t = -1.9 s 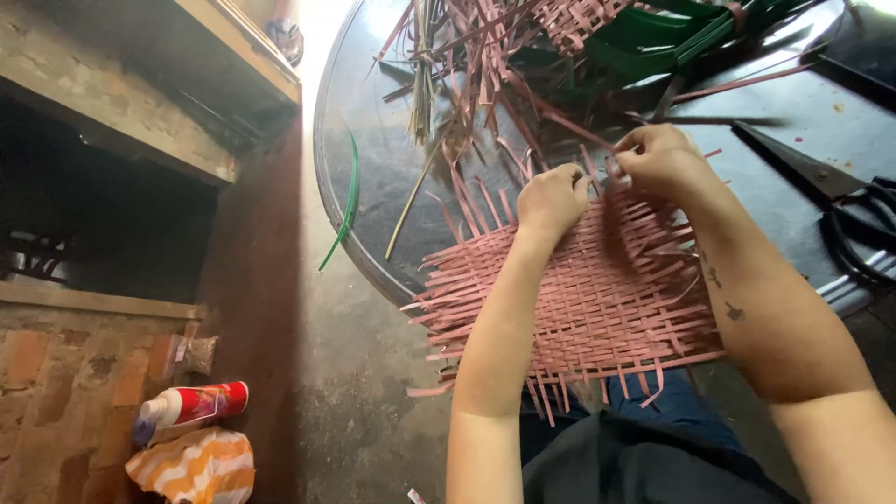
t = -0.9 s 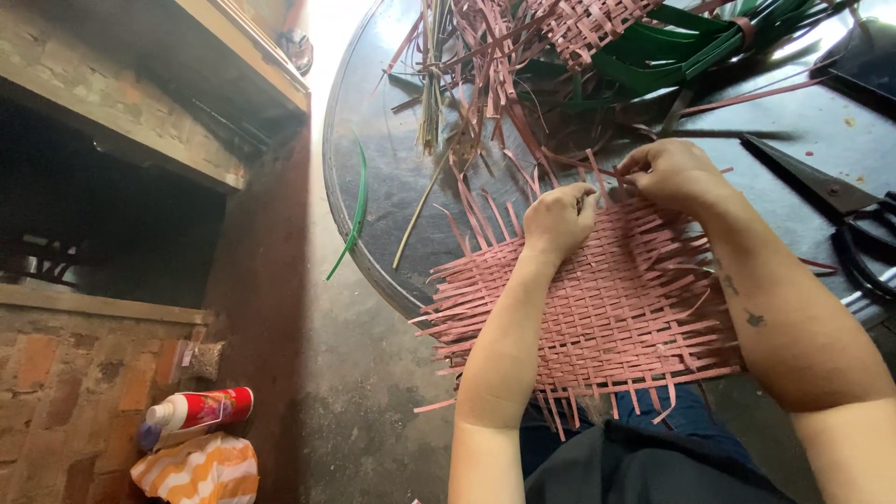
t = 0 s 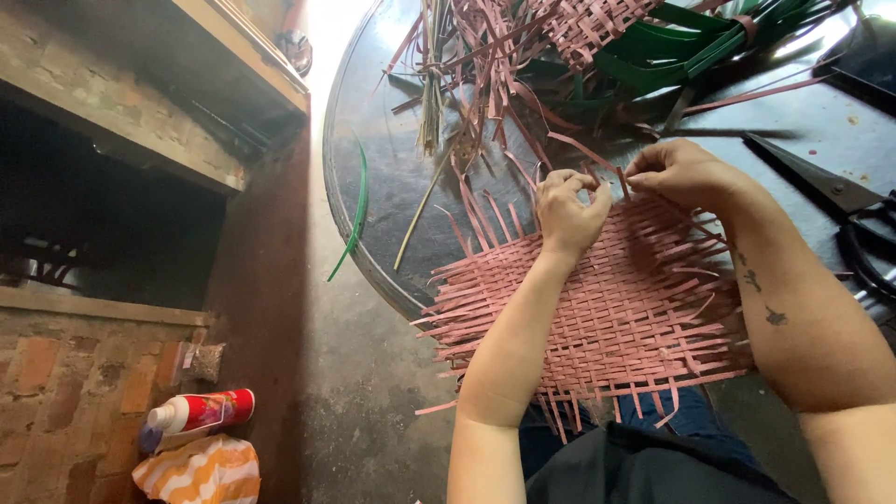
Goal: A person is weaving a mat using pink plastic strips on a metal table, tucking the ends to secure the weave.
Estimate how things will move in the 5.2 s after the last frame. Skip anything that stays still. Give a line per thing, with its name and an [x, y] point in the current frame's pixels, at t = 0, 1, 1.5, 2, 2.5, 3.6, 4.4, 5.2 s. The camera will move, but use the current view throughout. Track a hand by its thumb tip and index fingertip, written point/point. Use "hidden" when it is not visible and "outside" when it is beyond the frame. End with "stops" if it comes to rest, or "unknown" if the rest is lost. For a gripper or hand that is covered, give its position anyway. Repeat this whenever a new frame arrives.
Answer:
pink plastic weaving strip: [624, 175] [618, 181] [620, 177] [620, 178] [619, 182] [620, 201] [640, 202] [655, 185]
left hand: [604, 188]/[599, 193] [594, 182]/[585, 181] [597, 196]/[590, 196] [598, 204]/[594, 197] [563, 176]/[568, 168] [565, 204]/[561, 190] [579, 214]/[568, 215] [552, 229]/[557, 223]
right hand: [632, 182]/[627, 185] [624, 187]/[622, 189] [623, 184]/[624, 187] [625, 183]/[622, 194] [623, 185]/[621, 186] [626, 204]/[623, 205] [654, 207]/[647, 203] [578, 212]/[574, 221]

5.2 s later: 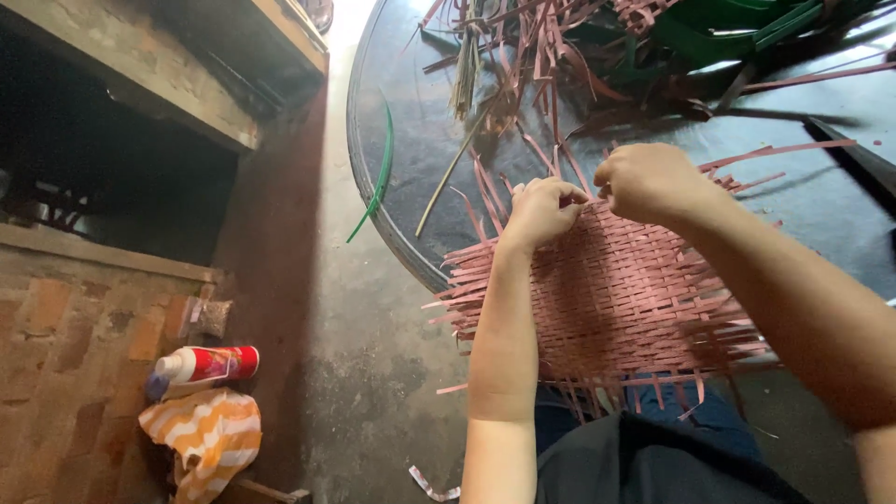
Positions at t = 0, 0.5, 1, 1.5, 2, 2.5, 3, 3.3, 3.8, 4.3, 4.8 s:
left hand: [579, 209]/[585, 203] [577, 200]/[574, 180] [568, 181]/[574, 194] [575, 178]/[575, 197] [579, 189]/[575, 212] [575, 178]/[566, 177] [540, 179]/[540, 158] [579, 181]/[578, 181] [556, 212]/[577, 199] [577, 221]/[582, 209] [568, 202]/[565, 201]

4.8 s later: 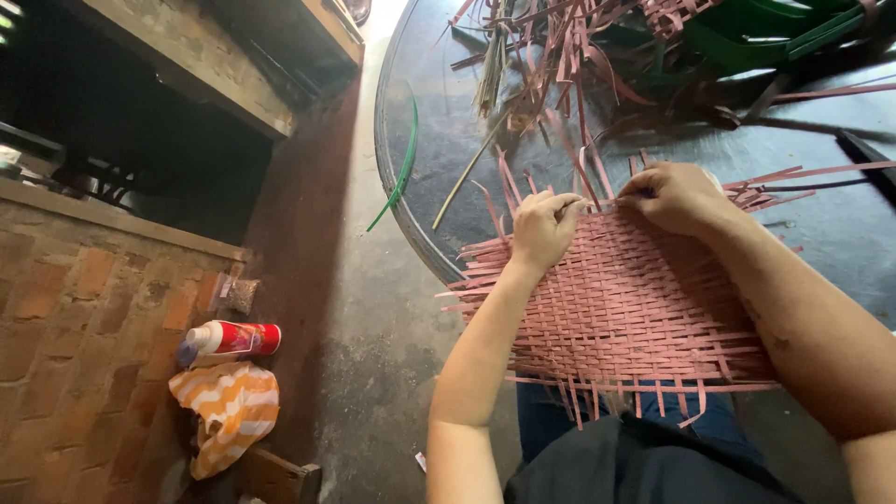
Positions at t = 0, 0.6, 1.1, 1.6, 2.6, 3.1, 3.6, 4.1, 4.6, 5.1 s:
pink plastic weaving strip: [724, 186] [672, 194] [685, 189] [685, 185] [680, 183] [682, 183] [683, 183] [609, 201] [631, 198] [632, 203]
left hand: [585, 204]/[582, 203] [569, 208]/[572, 219] [570, 212]/[574, 208] [572, 205]/[578, 204] [571, 193]/[574, 188] [546, 228]/[546, 219] [550, 234]/[547, 224] [558, 217]/[557, 209] [564, 213]/[563, 215] [545, 213]/[552, 223]
right hand: [626, 202]/[623, 200] [654, 165]/[649, 152] [598, 222]/[594, 220] [604, 210]/[587, 204] [602, 207]/[598, 204] [596, 206]/[597, 204] [595, 202]/[595, 206] [615, 190]/[605, 184] [627, 256]/[639, 193] [626, 257]/[644, 190]

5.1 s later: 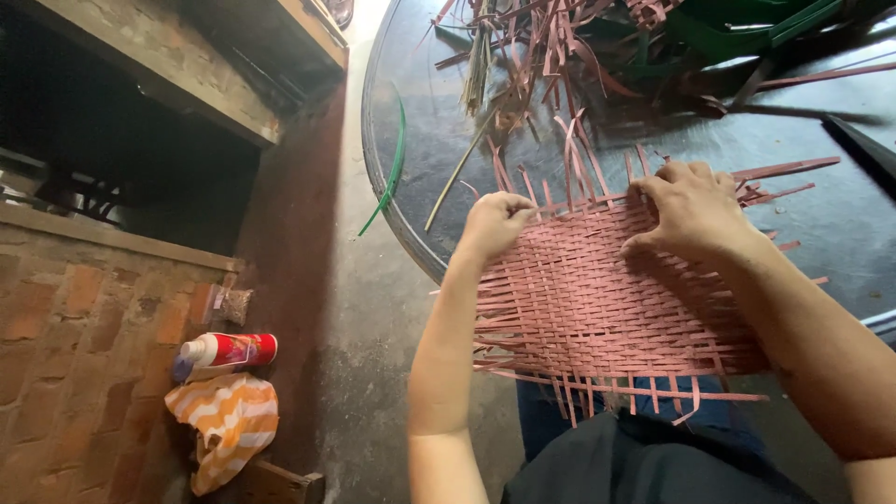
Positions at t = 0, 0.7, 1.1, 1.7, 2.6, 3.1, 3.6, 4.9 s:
left hand: [533, 211]/[541, 221] [564, 215]/[568, 209] [536, 218]/[544, 216] [566, 232]/[577, 222] [570, 217]/[581, 206] [565, 218]/[566, 205] [599, 215]/[597, 197] [598, 220]/[596, 199]
right hand: [616, 252]/[632, 184] [617, 252]/[636, 193] [623, 250]/[637, 194] [615, 252]/[633, 193] [650, 244]/[660, 181] [644, 249]/[647, 183] [644, 246]/[653, 178] [655, 237]/[688, 168]

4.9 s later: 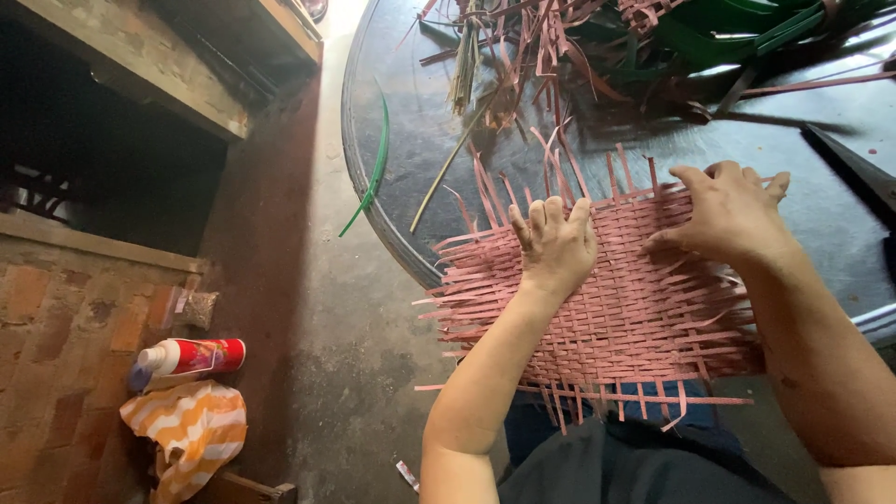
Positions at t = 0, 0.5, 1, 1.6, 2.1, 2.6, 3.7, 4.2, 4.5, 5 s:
pink plastic weaving strip: [616, 199] [614, 201] [604, 206] [605, 209] [604, 211] [602, 212] [558, 223] [540, 227] stops
left hand: [585, 227]/[583, 206] [586, 227]/[585, 208] [584, 230]/[583, 211] [589, 227]/[582, 215] [588, 228]/[583, 222] [586, 230]/[573, 209] [522, 232]/[520, 221] [524, 231]/[524, 229] [518, 234]/[524, 228] [499, 196]/[520, 193]
right hand: [641, 244]/[673, 176] [642, 246]/[660, 189] [613, 253]/[629, 204] [608, 253]/[623, 202] [607, 254]/[624, 207] [622, 220]/[616, 173] [571, 225]/[570, 218] [546, 224]/[539, 219] stops

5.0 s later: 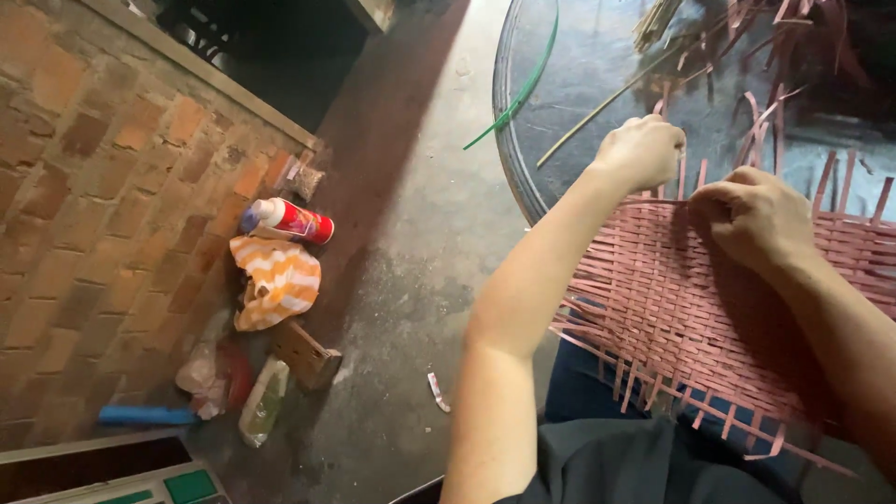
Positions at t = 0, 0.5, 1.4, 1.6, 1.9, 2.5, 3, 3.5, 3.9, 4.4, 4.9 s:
pink plastic weaving strip: [683, 203] [685, 204] [689, 204] [689, 202] [691, 203] [694, 195] [698, 196] [697, 198] [690, 196] [686, 200] [666, 196]
left hand: [658, 154]/[681, 158] [665, 146]/[667, 154] [697, 141]/[672, 131] [699, 138]/[686, 137] [700, 135]/[710, 129] [667, 200]/[682, 184] [674, 204]/[696, 189] [679, 188]/[683, 192] [673, 173]/[679, 161] [642, 189]/[647, 186] [639, 184]/[651, 171]
right hand: [697, 210]/[688, 201] [701, 206]/[688, 205] [702, 209]/[696, 200] [712, 211]/[692, 198] [717, 216]/[698, 201] [705, 201]/[704, 194] [705, 201]/[702, 199] [704, 202]/[697, 196] [696, 204]/[695, 196] [693, 210]/[696, 204] [674, 195]/[672, 179]

